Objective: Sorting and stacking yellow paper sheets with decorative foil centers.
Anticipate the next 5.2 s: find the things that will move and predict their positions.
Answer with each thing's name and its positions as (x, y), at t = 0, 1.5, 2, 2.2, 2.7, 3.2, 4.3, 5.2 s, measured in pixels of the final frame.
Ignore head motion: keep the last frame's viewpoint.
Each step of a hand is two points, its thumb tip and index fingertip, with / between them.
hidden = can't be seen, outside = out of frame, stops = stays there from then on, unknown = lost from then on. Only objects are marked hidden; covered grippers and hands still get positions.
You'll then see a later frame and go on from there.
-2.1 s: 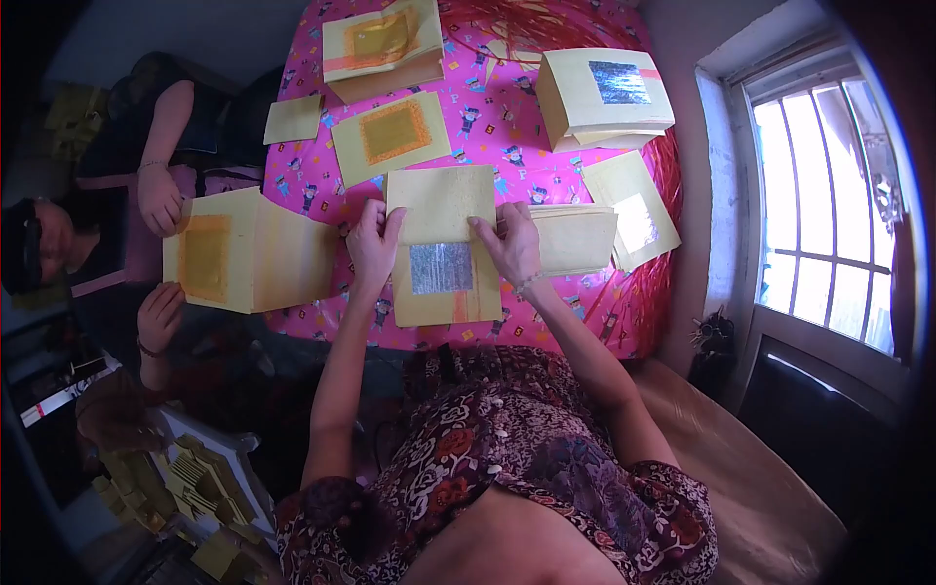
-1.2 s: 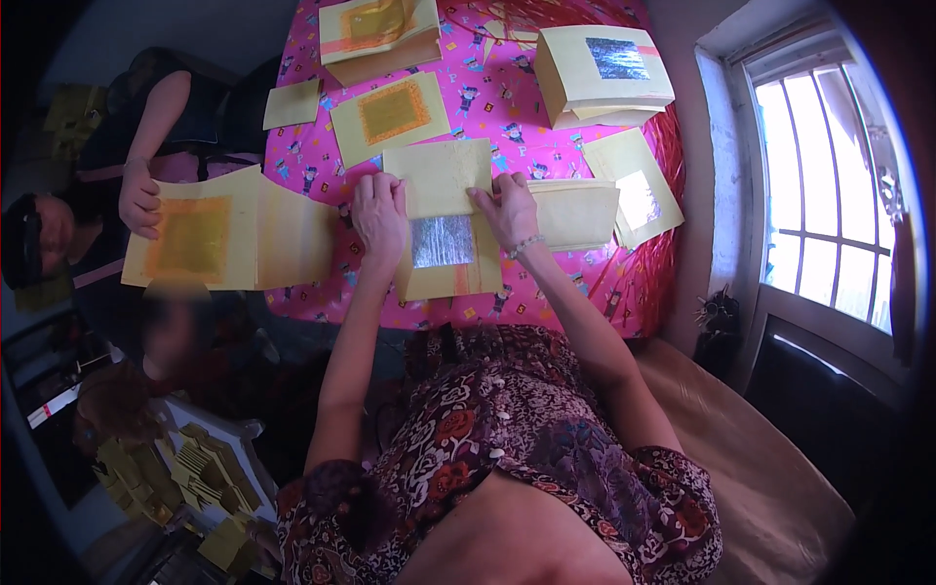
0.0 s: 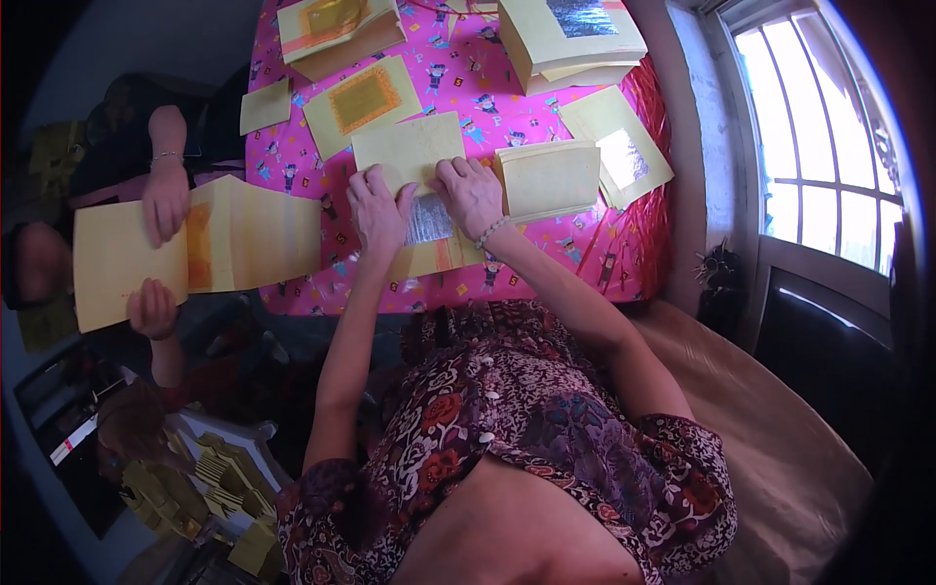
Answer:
yellow paper sheets with silver foil: (409, 152) (402, 146) (547, 142) (598, 147) (534, 182) (535, 183) (533, 179) (551, 172)
left hand: (412, 185)/(376, 166) (370, 184)/(382, 168) (531, 220)/(545, 207) (550, 256)/(562, 227) (535, 248)/(541, 213) (538, 223)/(521, 189) (528, 210)/(512, 181) (428, 277)/(420, 237)
right hand: (433, 184)/(444, 177) (425, 178)/(435, 160) (601, 149)/(593, 131) (633, 163)/(625, 141) (564, 180)/(569, 169) (567, 184)/(575, 170) (566, 182)/(581, 170) (473, 268)/(468, 234)

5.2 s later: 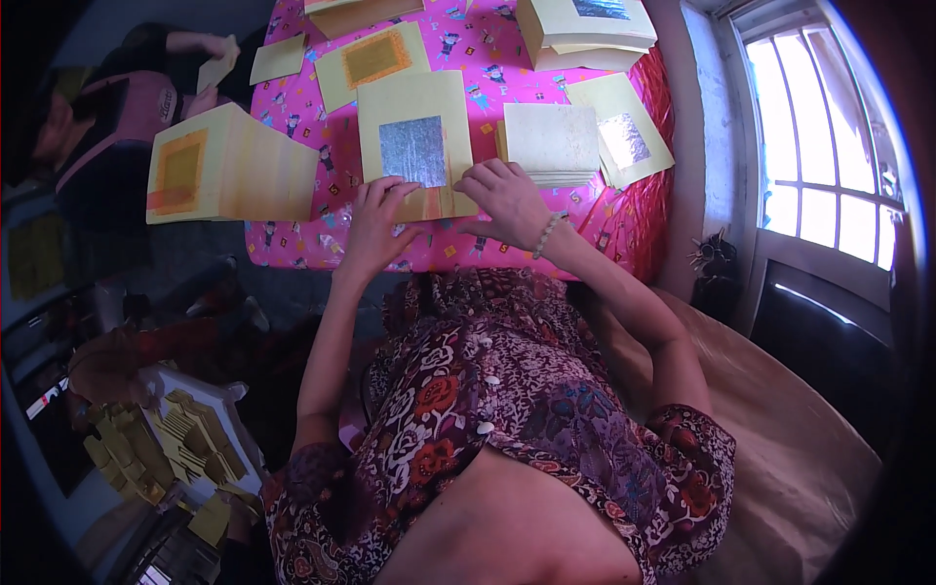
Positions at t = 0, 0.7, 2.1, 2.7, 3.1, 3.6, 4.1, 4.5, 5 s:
yellow paper sheets with silver foil: (414, 146) (414, 145) (415, 139) (407, 120) (411, 112) stops
left hand: (419, 228)/(415, 184) (410, 221)/(401, 201) (384, 213)/(391, 183) (372, 147)/(366, 139) (374, 133)/(363, 136) (372, 131)/(358, 126) (373, 130)/(366, 129) (397, 127)/(374, 126) (412, 135)/(385, 127)
right hand: (466, 222)/(464, 186) (460, 202)/(472, 195) (460, 190)/(474, 187) (457, 148)/(473, 139) (453, 130)/(474, 139) (454, 130)/(475, 140) (453, 131)/(476, 141) (451, 126)/(475, 133) (438, 136)/(447, 126)

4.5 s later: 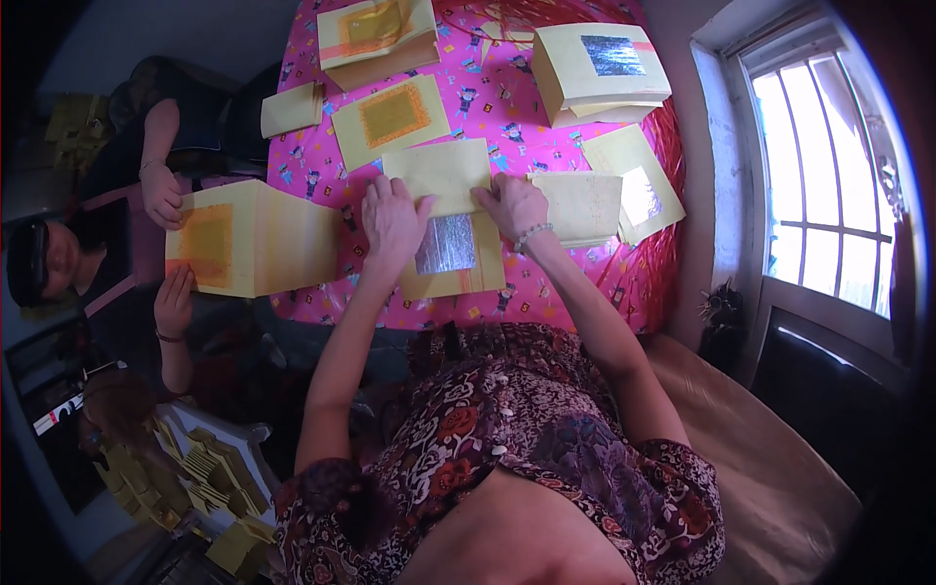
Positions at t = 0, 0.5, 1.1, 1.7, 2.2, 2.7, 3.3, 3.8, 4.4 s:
yellow paper sheets with silver foil: (436, 178) (437, 179) (438, 178) (440, 183) (442, 179) (448, 177) (594, 159) (567, 210) (560, 213)
left hand: (423, 195)/(400, 193) (437, 201)/(410, 193) (442, 209)/(404, 185) (433, 208)/(402, 182) (419, 207)/(392, 180) (395, 200)/(407, 183) (550, 268)/(566, 248) (547, 276)/(554, 235) (549, 284)/(555, 249)
right hand: (475, 193)/(498, 197) (463, 205)/(472, 195) (464, 209)/(477, 203) (471, 207)/(482, 201) (456, 215)/(466, 191) (448, 201)/(468, 178) (618, 176)/(614, 164) (590, 215)/(595, 204) (582, 218)/(594, 205)

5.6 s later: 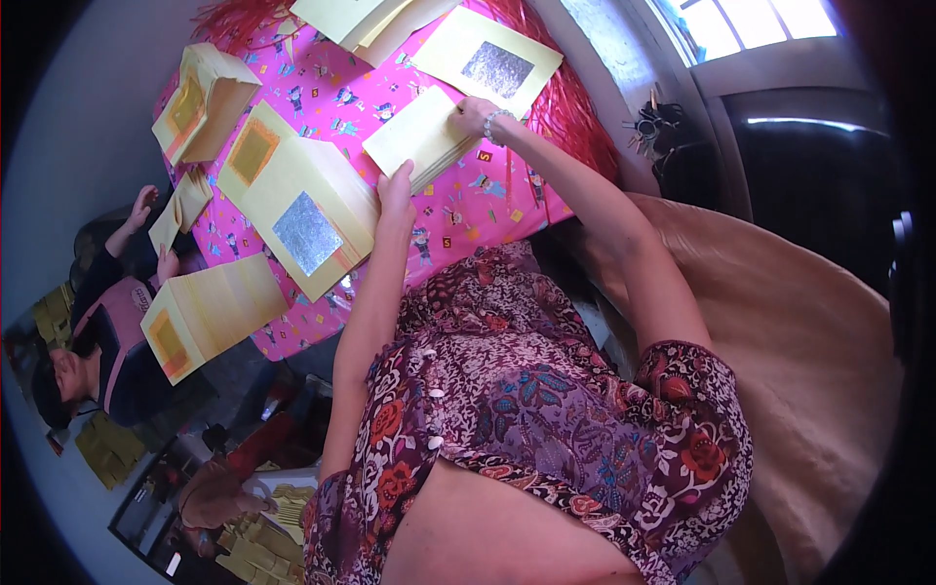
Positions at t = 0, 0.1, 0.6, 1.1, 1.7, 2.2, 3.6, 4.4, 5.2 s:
yellow paper sheets with silver foil: (414, 133) (411, 133) (394, 130) (398, 103) stops
yellow paper sheets with silver foil: (304, 221) (304, 221) (304, 221) (304, 221) (299, 223) (286, 212) (292, 185) (302, 173) (298, 165)
stack of folded yellow paper: (421, 142) (418, 142) (402, 143) (386, 126) stops
left hand: (412, 159)/(401, 156) (401, 157)/(391, 154) (398, 161)/(348, 160) (355, 274)/(321, 246) (349, 265)/(337, 260) (310, 265)/(301, 248) (288, 215)/(271, 218) (288, 203)/(283, 209) (337, 175)/(305, 183)
right hand: (448, 117)/(458, 120) (443, 114)/(455, 119) (425, 95)/(446, 67) (379, 243)/(361, 220) (376, 232)/(385, 216) (357, 212)/(365, 196) (344, 157)/(368, 144) (348, 144)/(376, 131) (333, 152)/(340, 124)

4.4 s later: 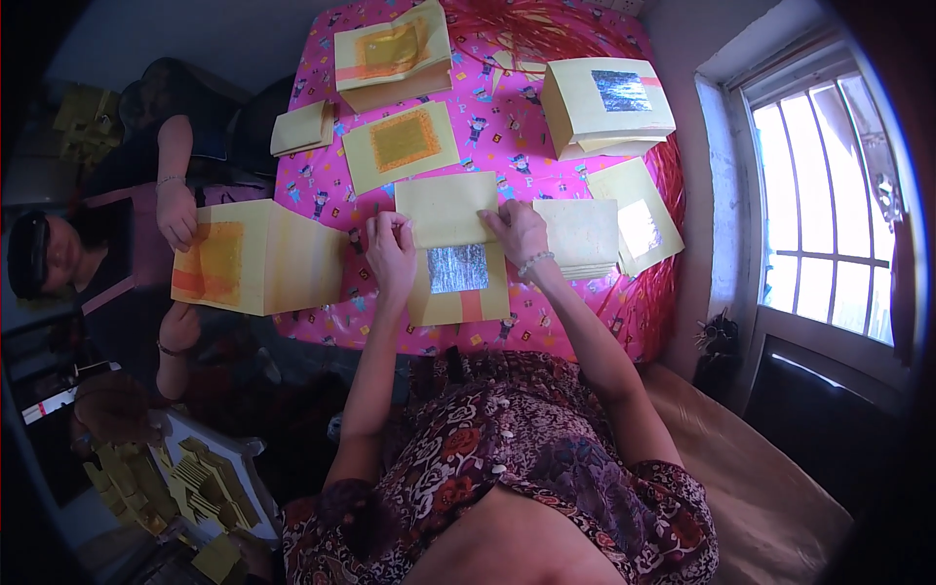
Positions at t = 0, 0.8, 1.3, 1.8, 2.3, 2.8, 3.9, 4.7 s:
yellow paper sheets with silver foil: (446, 211) (449, 203) (452, 204) (455, 204) (453, 200) (447, 178) (556, 231) (559, 231)
left hand: (407, 221)/(399, 222) (453, 231)/(426, 216) (442, 235)/(422, 220) (442, 237)/(429, 227) (427, 224)/(420, 213) (419, 210)/(428, 199) (543, 297)/(552, 258) (551, 260)/(546, 231)
right hand: (483, 216)/(504, 221) (473, 214)/(495, 199) (470, 237)/(485, 231) (479, 237)/(493, 231) (475, 235)/(480, 217) (475, 192)/(511, 155) (585, 240)/(591, 230) (584, 245)/(596, 231)

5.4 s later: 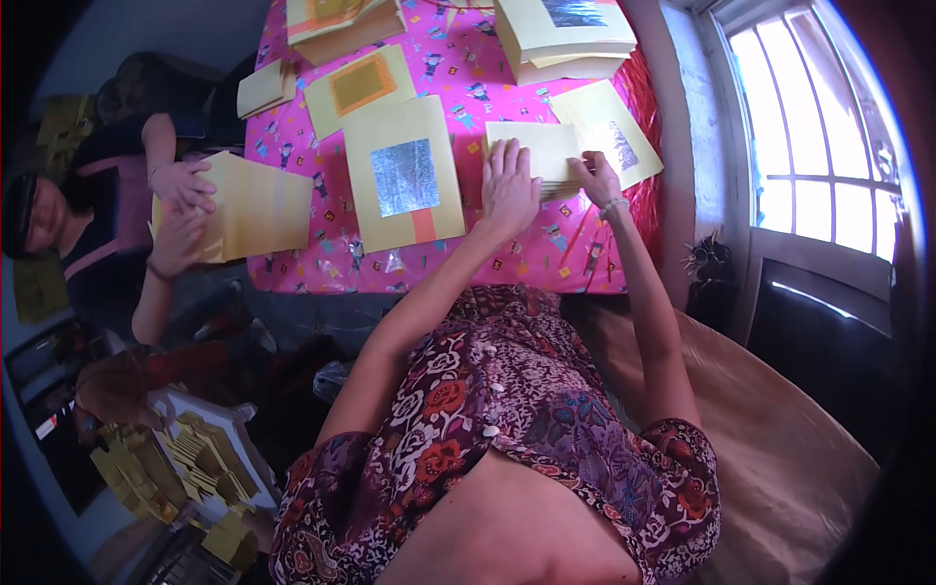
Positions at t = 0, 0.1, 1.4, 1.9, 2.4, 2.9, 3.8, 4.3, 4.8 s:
yellow paper sheets with silver foil: (534, 152) (536, 146) (552, 146) stops
yellow paper sheets with silver foil: (404, 174) (404, 174) (413, 165) (403, 156) (411, 149) (412, 156) (414, 149) (413, 138) (414, 138)
left hand: (536, 181)/(521, 150) (538, 179)/(523, 147) (404, 240)/(400, 217) (368, 185)/(363, 179) (371, 173)/(361, 185) (371, 178)/(365, 192) (390, 171)/(382, 166) (413, 171)/(394, 155) (412, 171)/(396, 153)
right hand: (570, 159)/(584, 155) (575, 155)/(589, 152) (455, 214)/(468, 204) (459, 209)/(465, 171) (453, 152)/(473, 156) (453, 154)/(475, 157) (456, 147)/(477, 150) (439, 158)/(460, 150) (444, 173)/(456, 163)

